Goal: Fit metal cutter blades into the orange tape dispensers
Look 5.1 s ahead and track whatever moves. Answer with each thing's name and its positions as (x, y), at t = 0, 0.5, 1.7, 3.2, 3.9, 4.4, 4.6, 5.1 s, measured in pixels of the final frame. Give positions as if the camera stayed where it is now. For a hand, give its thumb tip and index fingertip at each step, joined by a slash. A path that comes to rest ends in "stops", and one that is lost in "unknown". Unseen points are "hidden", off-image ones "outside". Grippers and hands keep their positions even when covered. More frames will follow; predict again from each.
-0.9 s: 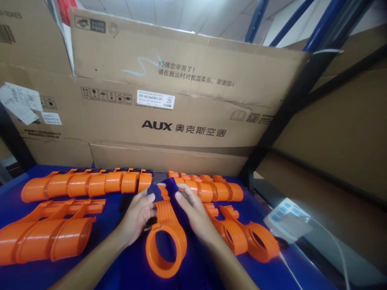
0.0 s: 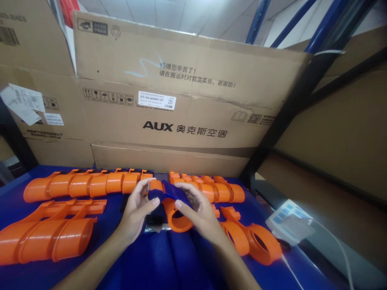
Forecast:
orange tape dispenser: (174, 209) (155, 192) (150, 193) (130, 214) (93, 229) (98, 227) stops
orange tape dispenser: (74, 234) (74, 234) (74, 234) (74, 234) (74, 234) (74, 234) (61, 242) (134, 251)
large blue pad: (175, 193) (172, 202) (169, 202) hidden hidden hidden hidden hidden
left hand: (158, 196)/(153, 180) (158, 197)/(152, 175) (158, 195)/(150, 182) (130, 220)/(133, 197) (90, 239)/(102, 215) (65, 247)/(87, 217) (58, 244)/(83, 217) (109, 256)/(144, 249)
right hand: (177, 201)/(176, 184) (171, 207)/(172, 185) (170, 208)/(170, 188) (204, 184)/(180, 193) (206, 185)/(184, 193) (205, 185)/(184, 195) (205, 186)/(184, 194) (171, 198)/(164, 192)

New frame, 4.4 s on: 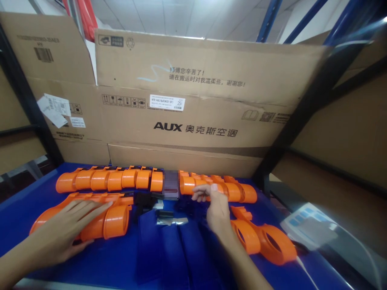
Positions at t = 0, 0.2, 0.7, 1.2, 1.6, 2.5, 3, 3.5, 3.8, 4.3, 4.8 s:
orange tape dispenser: (94, 224) (91, 223) (149, 233) (182, 221) (174, 214) (157, 210) (162, 222) (164, 222) stops
left hand: (89, 232)/(107, 207) (85, 229)/(104, 207) (127, 241)/(157, 237) (164, 233)/(193, 226) (178, 193)/(177, 174) (156, 183)/(154, 172) (164, 188)/(160, 178) (165, 189)/(160, 180) (166, 189)/(161, 182) stops
right hand: (214, 183)/(194, 191) (214, 183)/(194, 191) (182, 194)/(175, 188) (194, 183)/(194, 192) (194, 181)/(191, 187) (175, 210)/(174, 213) (195, 183)/(194, 185) (196, 183)/(194, 187) (196, 183)/(195, 186) (197, 183)/(194, 179) (197, 185)/(192, 185)

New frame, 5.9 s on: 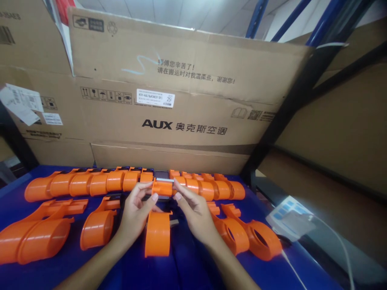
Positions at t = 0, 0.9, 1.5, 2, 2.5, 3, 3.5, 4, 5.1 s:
orange tape dispenser: (158, 226) (145, 220) (147, 221) (162, 228) (164, 231) (153, 230) (154, 233) stops
black plastic blade clip: hidden hidden (173, 202) (172, 186) (167, 188) (157, 187) (158, 190) stops
left hand: (157, 194)/(152, 185) (146, 186)/(145, 182) (148, 186)/(147, 180) (160, 195)/(156, 179) (163, 199)/(158, 180) (156, 194)/(150, 181) (158, 196)/(151, 183) (158, 189)/(153, 176) (158, 196)/(152, 185)
right hand: (177, 194)/(174, 179) (163, 216)/(163, 210) (172, 202)/(169, 201) (183, 191)/(179, 182) (179, 194)/(175, 183) (181, 190)/(175, 184) (172, 211)/(171, 205) (170, 213)/(169, 206) (175, 193)/(177, 187)

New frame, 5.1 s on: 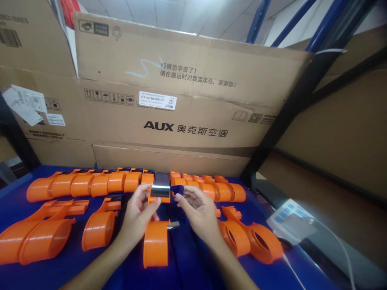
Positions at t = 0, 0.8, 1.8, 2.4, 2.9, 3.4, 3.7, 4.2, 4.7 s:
orange tape dispenser: (156, 234) (158, 238) (155, 251) (156, 254) (143, 226) (137, 224) (138, 230) (172, 230) (174, 230)
black plastic blade clip: (160, 193) (161, 195) (170, 201) hidden hidden hidden hidden hidden hidden
small blue pad: (177, 191) (173, 204) (178, 211) (167, 209) (135, 183) (128, 183) (128, 184) (151, 194) (153, 194)
left hand: (160, 198)/(153, 186) (163, 199)/(155, 188) (172, 209)/(169, 191) (170, 208)/(172, 195) (136, 182)/(152, 182) (129, 184)/(143, 186) (128, 185)/(143, 185) (156, 195)/(165, 193) (157, 197)/(160, 190)
right hand: (177, 195)/(178, 189) (174, 203)/(175, 209) (180, 199)/(173, 188) (170, 201)/(174, 200) (160, 226)/(160, 220) (159, 239)/(153, 243) (164, 222)/(158, 224) (179, 193)/(181, 183) (178, 191)/(172, 185)

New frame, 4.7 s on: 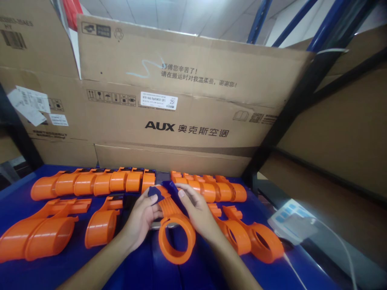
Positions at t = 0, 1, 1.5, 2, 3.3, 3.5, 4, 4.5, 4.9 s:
orange tape dispenser: (175, 229) (178, 216) (177, 216) (154, 193) (164, 194) (173, 209) (167, 209) hidden (39, 232)
small blue pad: (155, 193) (156, 200) (156, 202) hidden (155, 197) (178, 173) (174, 175) hidden hidden
large blue pad: (175, 193) (178, 194) (174, 197) (174, 204) (179, 198) (184, 191) (179, 193) hidden hidden
left hand: (159, 196)/(161, 189) (161, 201)/(152, 186) (160, 203)/(152, 185) (155, 200)/(150, 178) (156, 205)/(150, 173) (179, 238)/(167, 187) (162, 218)/(166, 204) (89, 221)/(98, 194) (59, 232)/(75, 205)
right hand: (179, 190)/(173, 184) (182, 197)/(181, 190) (178, 200)/(177, 192) (169, 211)/(174, 186) (172, 204)/(179, 184) (187, 192)/(179, 188) (184, 189)/(171, 194) (201, 181)/(185, 191) (198, 183)/(184, 193)

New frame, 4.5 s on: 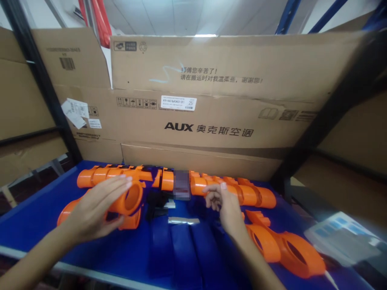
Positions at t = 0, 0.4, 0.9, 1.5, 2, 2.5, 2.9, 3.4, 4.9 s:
orange tape dispenser: (127, 195) (104, 202) (111, 216) (127, 219) stops
orange tape dispenser: (94, 214) (94, 214) (94, 214) (94, 214) (93, 211) (116, 202) (158, 211) (143, 217) hidden
left hand: (121, 209)/(129, 185) (98, 215)/(110, 194) (106, 225)/(115, 202) (95, 225)/(106, 198) (85, 212)/(100, 197) (111, 206)/(116, 186) (148, 220)/(163, 207) (131, 223)/(144, 209) unknown
right hand: (222, 181)/(205, 191) (219, 183)/(204, 192) (219, 186)/(204, 196) (204, 193)/(199, 204) (216, 186)/(207, 197) (208, 191)/(200, 202) (208, 193)/(200, 205) (207, 194)/(199, 206) (195, 228)/(187, 218)

